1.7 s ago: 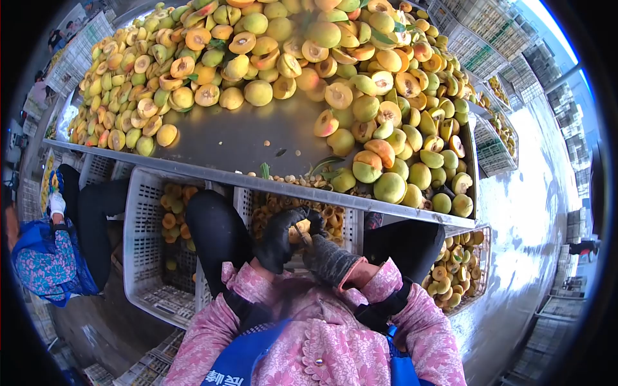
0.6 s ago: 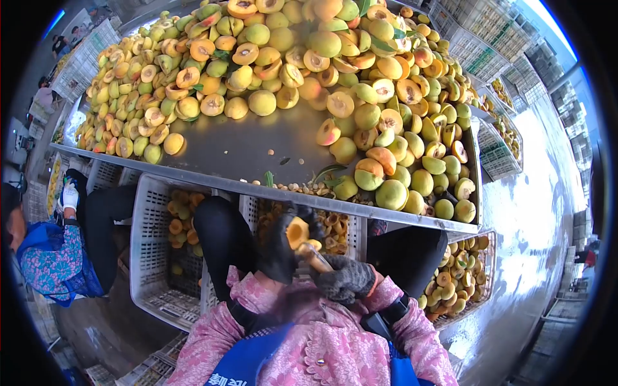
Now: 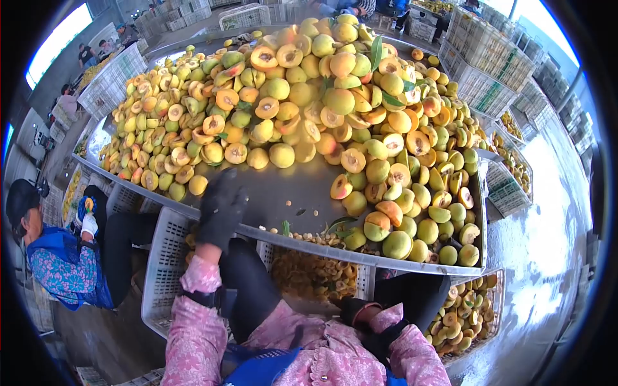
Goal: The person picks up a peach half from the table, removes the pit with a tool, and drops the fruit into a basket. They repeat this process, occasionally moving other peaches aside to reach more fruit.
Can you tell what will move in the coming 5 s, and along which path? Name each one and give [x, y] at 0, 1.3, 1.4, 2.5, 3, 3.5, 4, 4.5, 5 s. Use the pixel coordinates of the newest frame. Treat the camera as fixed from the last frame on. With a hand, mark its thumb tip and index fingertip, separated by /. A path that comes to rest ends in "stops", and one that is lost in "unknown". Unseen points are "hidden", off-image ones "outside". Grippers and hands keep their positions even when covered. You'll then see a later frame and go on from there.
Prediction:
wooden-handled pitting tool: hidden [340, 292] [343, 293] [342, 261] [334, 276] [330, 285] [324, 277] [312, 278] [303, 281]
large yellow peach half: [282, 155] [329, 267] [328, 269] [331, 286] [317, 281] [312, 279] [314, 278] [306, 279] [305, 278]
left hand: [240, 192]/[236, 174] [337, 279]/[340, 260] [322, 270]/[333, 259] [326, 273]/[338, 264] [317, 273]/[319, 256] [313, 274]/[315, 261] [310, 272]/[318, 261] [307, 274]/[311, 264] [307, 275]/[310, 267]
right hand: [337, 314]/[331, 296] [339, 312]/[329, 297] [339, 311]/[333, 299] [325, 277]/[332, 256] [326, 297]/[324, 281] [322, 305]/[321, 293] [319, 301]/[318, 292] [312, 299]/[310, 295] [303, 305]/[303, 305]

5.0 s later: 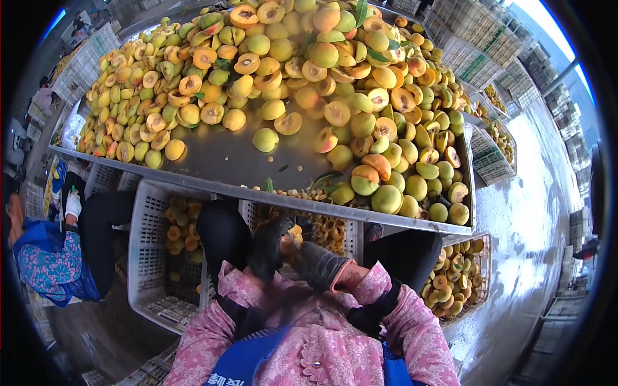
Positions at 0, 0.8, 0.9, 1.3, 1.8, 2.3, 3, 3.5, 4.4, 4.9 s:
wooden-handled pitting tool: [291, 242] [296, 249] [296, 247] [322, 236] [323, 259] [331, 243] [316, 238] [311, 238] [303, 257] [302, 257]
large yellow peach half: [293, 237] [298, 238] [297, 236] [252, 235] hidden hidden hidden hidden hidden hidden
green-skinned peach half: [266, 140] [266, 140] [266, 140] [266, 140] [266, 140] [266, 167] [299, 228] [301, 230] [302, 239] [302, 243]
left hand: [294, 234]/[297, 226] [297, 232]/[302, 227] [292, 229]/[296, 224] [258, 224]/[257, 211] [241, 151]/[243, 136] [256, 148]/[282, 142] [297, 214]/[305, 199] [307, 228]/[299, 205] [296, 222]/[304, 221] [288, 221]/[311, 232]
right hand: [293, 268]/[292, 268] [299, 272]/[290, 265] [299, 270]/[290, 261] [321, 262]/[315, 255] [330, 276]/[321, 263] [335, 265]/[327, 252] [316, 267]/[312, 241] [315, 266]/[309, 240] [302, 274]/[297, 264] [312, 270]/[297, 266]

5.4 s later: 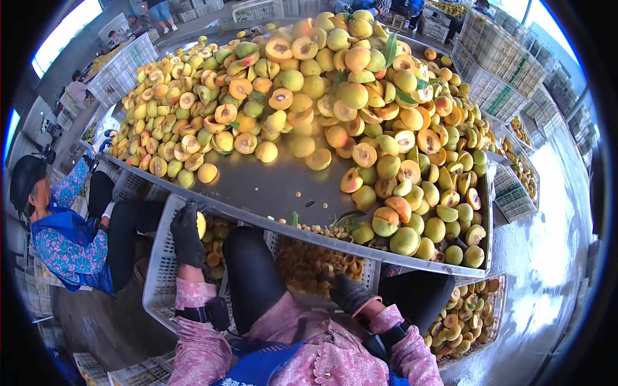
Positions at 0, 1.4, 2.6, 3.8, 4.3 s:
wooden-handled pitting tool: [328, 277] [341, 268] [338, 282] [331, 276] [329, 274]
yellow-orange peach half: [267, 152] [315, 252] [323, 273] stops
left hand: [198, 207]/[199, 202] [316, 244]/[329, 229] [339, 277]/[343, 257] [314, 253]/[333, 247] [314, 257]/[331, 248]
right hand: [332, 298]/[328, 286] [329, 286]/[332, 269] [334, 304]/[334, 292] [321, 291]/[319, 274] [321, 292]/[319, 274]

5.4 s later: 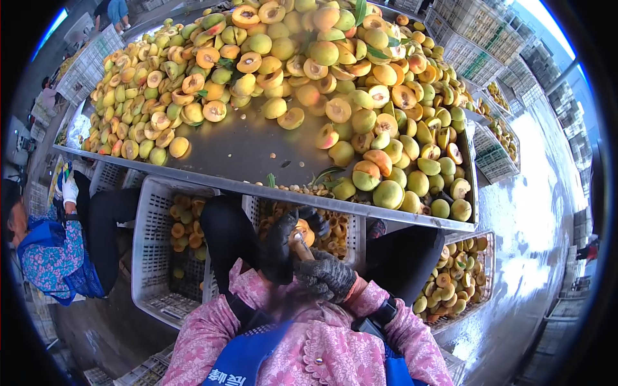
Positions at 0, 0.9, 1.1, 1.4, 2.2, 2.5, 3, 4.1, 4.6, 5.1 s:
wooden-handled pitting tool: [301, 249] hidden hidden hidden [329, 235] [336, 235] [344, 219] [319, 234] [312, 242] [305, 248]
yellow peach half: [274, 108] [274, 108] [274, 108] [277, 97] [298, 199] [304, 213] [316, 222] [310, 226] [306, 234] [303, 237]
left hand: [290, 219]/[307, 215] [190, 177]/[178, 165] [260, 119]/[242, 108] [291, 107]/[279, 86] [282, 170]/[310, 172] [292, 189]/[318, 185] [322, 228]/[329, 202] [307, 217]/[314, 203] [312, 230]/[314, 223] [309, 236]/[312, 223]
right hand: [301, 268]/[293, 264] [324, 270]/[319, 262] [327, 268]/[318, 254] [331, 264]/[323, 248] [329, 260]/[319, 240] [330, 255]/[326, 240] [335, 237]/[334, 216] [314, 257]/[311, 228] [315, 267]/[302, 246] [308, 266]/[295, 252]

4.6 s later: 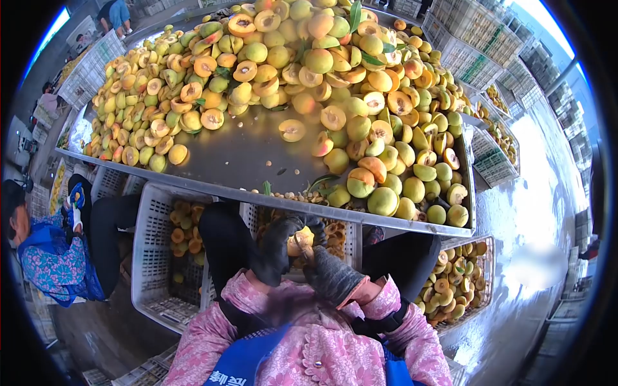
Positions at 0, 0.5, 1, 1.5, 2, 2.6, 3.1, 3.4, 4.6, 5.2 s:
wooden-handled pitting tool: [305, 249] [299, 254] [296, 252] [292, 254] [291, 253] [290, 252] [291, 257] [293, 258] [291, 252] [318, 250]
yellow peach half: [300, 240] [298, 244] [296, 243] [293, 240] [292, 241] [290, 238] [293, 242] [296, 243] [293, 240] [255, 230]
left hand: [305, 237]/[308, 230] [302, 242]/[306, 230] [299, 242]/[302, 230] [293, 234]/[298, 227] [286, 225]/[294, 226] [285, 226]/[294, 226] [290, 228]/[298, 228] [294, 228]/[302, 230] [287, 223]/[299, 223] [255, 222]/[252, 202]
right hand: [309, 273]/[295, 252] [302, 272]/[289, 258] [300, 270]/[302, 259] [293, 266]/[289, 252] [288, 268]/[285, 254] [289, 269]/[285, 258] [288, 273]/[289, 268] [287, 274]/[291, 274] [291, 278]/[289, 272] [316, 266]/[313, 259]

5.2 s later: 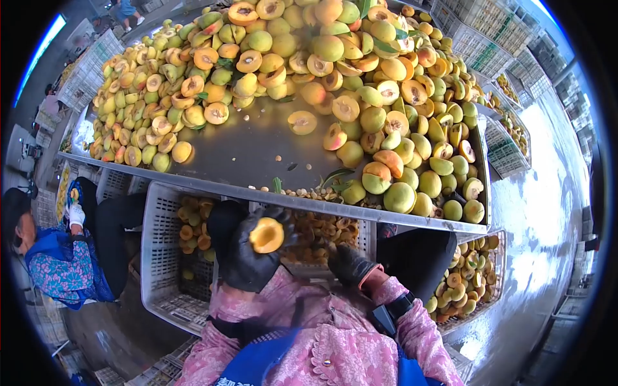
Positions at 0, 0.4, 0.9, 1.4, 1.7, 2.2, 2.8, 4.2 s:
wooden-handled pitting tool: [331, 248] [333, 256] [353, 246] [335, 236] [331, 241] [323, 241] [313, 254] hidden
yellow peach half: [302, 123] [302, 123] [307, 143] [318, 224] [319, 233] [317, 231] [314, 237] hidden
left hand: [266, 226]/[262, 206] [227, 151]/[228, 145] [310, 133]/[322, 133] [303, 198]/[334, 189] [320, 223]/[325, 203] [305, 215]/[321, 207] [314, 227]/[313, 213] [338, 145]/[348, 130]
right hand: [330, 265]/[326, 257] [335, 274]/[338, 270] [351, 263]/[347, 257] [334, 263]/[332, 252] [329, 273]/[323, 262] [320, 266]/[314, 254] [316, 279]/[307, 270] [344, 271]/[337, 255]

